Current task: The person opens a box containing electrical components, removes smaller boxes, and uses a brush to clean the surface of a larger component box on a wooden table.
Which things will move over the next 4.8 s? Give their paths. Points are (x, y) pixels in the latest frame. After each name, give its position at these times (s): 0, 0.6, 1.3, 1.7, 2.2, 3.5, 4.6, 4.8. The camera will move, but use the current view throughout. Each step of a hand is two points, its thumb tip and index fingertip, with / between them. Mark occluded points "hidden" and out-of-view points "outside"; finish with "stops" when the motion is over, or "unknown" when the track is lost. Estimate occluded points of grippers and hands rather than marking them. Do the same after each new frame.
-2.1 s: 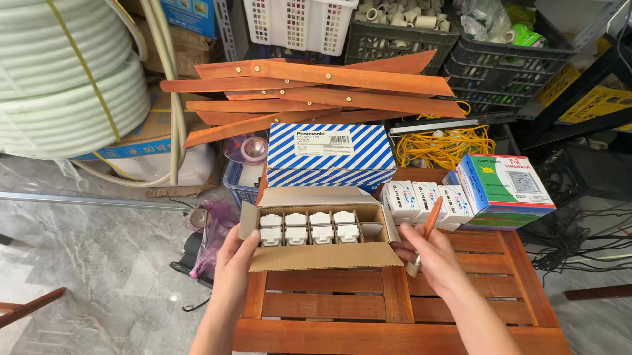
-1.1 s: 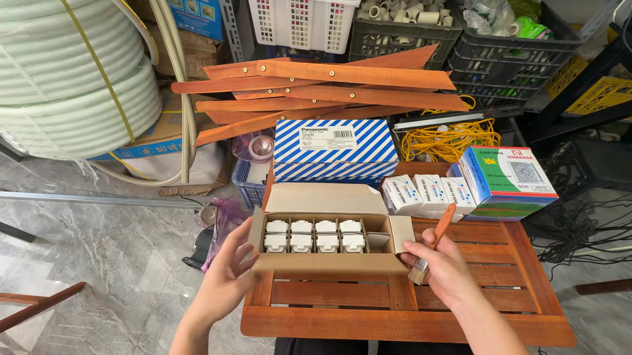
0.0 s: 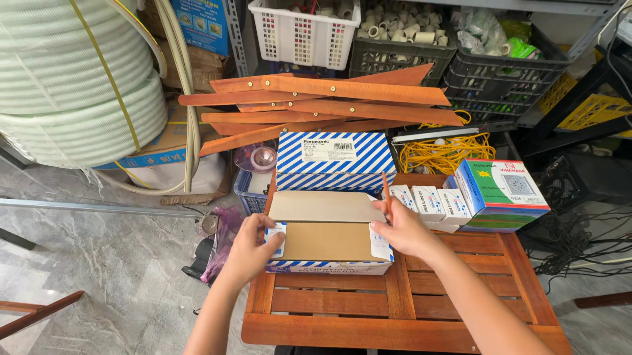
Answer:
long blue-and-white striped box of electrical sockets: (327, 240) (329, 246) (331, 247) (331, 247) (330, 255) stops
small paintbrush with orange handle: (388, 205) (402, 207) (418, 206) (389, 207) (400, 253) (421, 252) (416, 253) (414, 265)
left hand: (279, 233)/(273, 230) (283, 245)/(282, 208) (284, 241)/(282, 204) (288, 239)/(283, 204) (288, 252)/(282, 227) (279, 264)/(284, 244) (280, 265)/(278, 248) (280, 267)/(280, 250)
right hand: (373, 224)/(376, 205) (376, 232)/(394, 220) (389, 208)/(411, 216) (389, 202)/(391, 198) (398, 248)/(396, 244) (391, 265)/(425, 274) (394, 266)/(421, 276) (395, 268)/(392, 261)

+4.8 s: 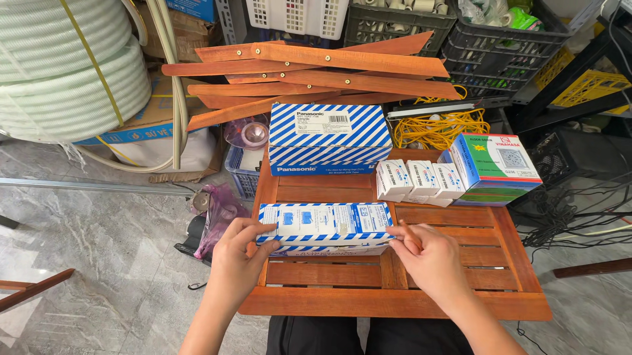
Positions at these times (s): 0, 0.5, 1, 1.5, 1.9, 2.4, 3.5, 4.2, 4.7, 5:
small paintbrush with orange handle: (410, 238) (412, 233) (415, 234) (408, 246) (388, 263) (367, 274) (329, 278) (270, 267) (285, 259) (280, 269)
left hand: (275, 242)/(275, 225) (273, 241)/(277, 236) (268, 242)/(274, 236) (284, 255)/(281, 241) (274, 252)/(287, 237) (271, 248)/(286, 236) (264, 250)/(268, 238) (264, 247)/(264, 238) (261, 244)/(261, 236) (261, 240)/(261, 233)
right hand: (391, 241)/(388, 234) (391, 237)/(393, 243) (394, 246)/(428, 255) (387, 250)/(420, 263) (379, 262)/(394, 268) (369, 259)/(360, 260) (344, 253)/(334, 257) (285, 250)/(290, 259) (306, 252)/(297, 250) (303, 257)/(298, 259)

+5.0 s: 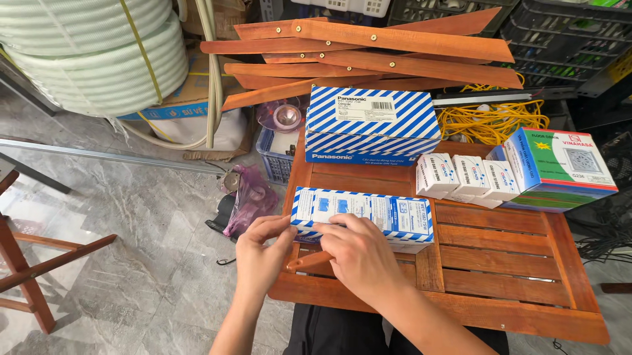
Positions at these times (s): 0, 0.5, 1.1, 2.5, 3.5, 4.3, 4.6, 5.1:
small paintbrush with orange handle: (312, 260) (310, 255) (303, 255) (301, 265) (482, 221) (444, 213) (331, 229) (328, 252)
left hand: (294, 228)/(294, 221) (296, 225)/(294, 217) (291, 231)/(290, 217) (290, 235)/(299, 234) (334, 244)/(293, 201) (328, 241)/(288, 200) (311, 237)/(287, 201) (324, 243)/(285, 202)
right hand: (337, 249)/(331, 251) (333, 249)/(331, 250) (327, 238)/(325, 246) (314, 238)/(324, 255) (470, 216)/(455, 232) (428, 208)/(433, 230) (313, 230)/(310, 227) (326, 242)/(319, 235)

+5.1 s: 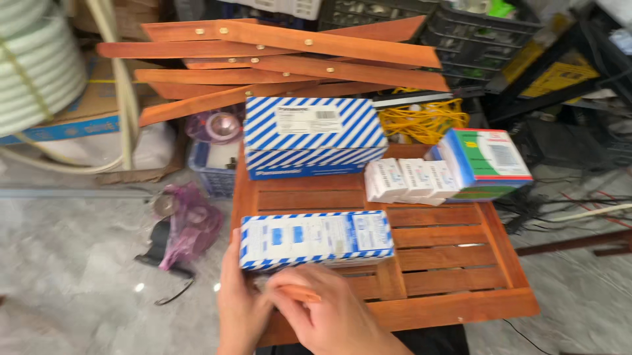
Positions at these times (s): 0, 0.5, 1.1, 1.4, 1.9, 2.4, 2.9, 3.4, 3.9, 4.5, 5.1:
long blue-and-white striped box of electrical sockets: (317, 240) (318, 243) (320, 243) (319, 244) (319, 243) (318, 241) (317, 240) (318, 241) (316, 241) (318, 241) (321, 286)
small paintbrush with orange handle: (293, 292) (266, 223) (282, 220) (295, 250) (321, 200) (342, 234) (360, 204) (377, 208) (400, 226) (432, 191) (451, 273)
left hand: (285, 272)/(234, 232) (290, 271)/(239, 232) (292, 271)/(240, 231) (287, 271)/(238, 231) (291, 270)/(239, 231) (291, 271)/(240, 232) (291, 270)/(238, 231) (290, 270)/(238, 231) (289, 271)/(236, 232) (275, 259)/(244, 219) (282, 327)/(250, 248)
right hand: (290, 280)/(281, 273) (262, 213)/(251, 218) (273, 242)/(274, 253) (284, 265)/(286, 270) (303, 205)/(303, 210) (325, 233)/(331, 246) (349, 219)/(350, 229) (362, 211)/(357, 217) (388, 234)/(387, 245) (417, 197)/(404, 201) (455, 270)/(433, 262)

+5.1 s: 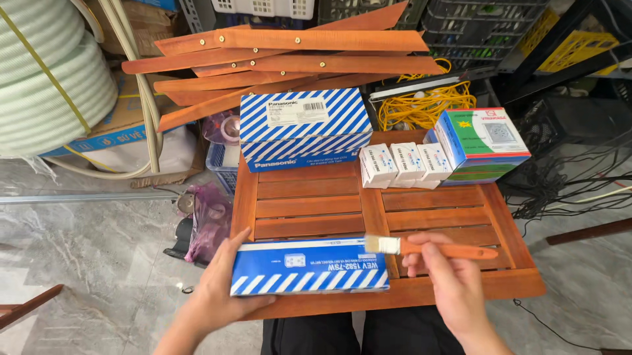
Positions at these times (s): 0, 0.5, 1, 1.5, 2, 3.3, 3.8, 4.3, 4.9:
long blue-and-white striped box of electrical sockets: (310, 266) (341, 232) (342, 235) (341, 233) (344, 233) (338, 234) (344, 234) stops
small paintbrush with orange handle: (430, 248) (412, 218) (419, 198) (369, 230) (332, 254) (311, 228) (328, 189) (351, 189) (373, 198)
left hand: (274, 303)/(244, 232) (309, 276)/(282, 219) (308, 271)/(283, 224) (308, 273)/(279, 221) (305, 270)/(282, 220) (308, 273)/(278, 210) stops
right hand: (433, 246)/(413, 239) (400, 215)/(396, 221) (395, 197)/(403, 239) (349, 238)/(337, 233) (314, 258)/(306, 257) (301, 238)/(306, 244) (319, 207)/(320, 218) (341, 194)/(340, 203) (367, 212)/(366, 227)

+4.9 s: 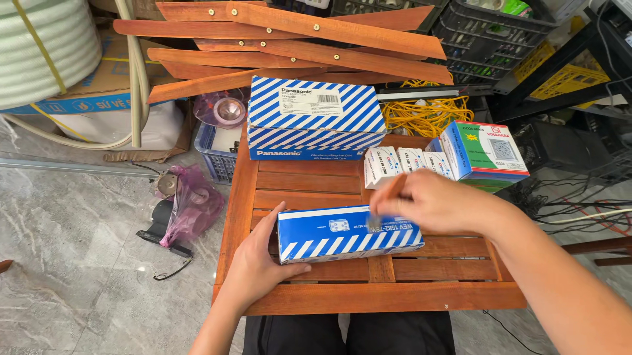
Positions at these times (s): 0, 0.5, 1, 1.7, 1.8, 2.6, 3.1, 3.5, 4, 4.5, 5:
long blue-and-white striped box of electrical sockets: (350, 233) (349, 233) (349, 233) (348, 232) (348, 232) (356, 255) (344, 240) (343, 240) (343, 240) (340, 240) (346, 238)
small paintbrush with orange handle: (387, 200) (405, 185) (421, 195) (440, 174) (440, 193) (461, 251) (443, 246) (362, 261) (455, 244) (403, 240) (338, 240)
left hand: (309, 269)/(283, 203) (308, 269)/(282, 204) (308, 267)/(282, 203) (309, 268)/(281, 202) (308, 267)/(278, 202) (310, 302)/(293, 227) (308, 275)/(282, 221) (311, 281)/(286, 222) (309, 279)/(283, 222) (310, 277)/(282, 220) (312, 274)/(282, 217)
right hand: (381, 215)/(376, 229) (394, 191)/(386, 196) (414, 197)/(403, 209) (436, 185)/(422, 199) (439, 197)/(427, 209) (464, 253)/(445, 237) (439, 241)/(420, 234) (365, 252)/(362, 242) (444, 239)/(435, 246) (377, 241)/(365, 244) (316, 240)/(310, 242)

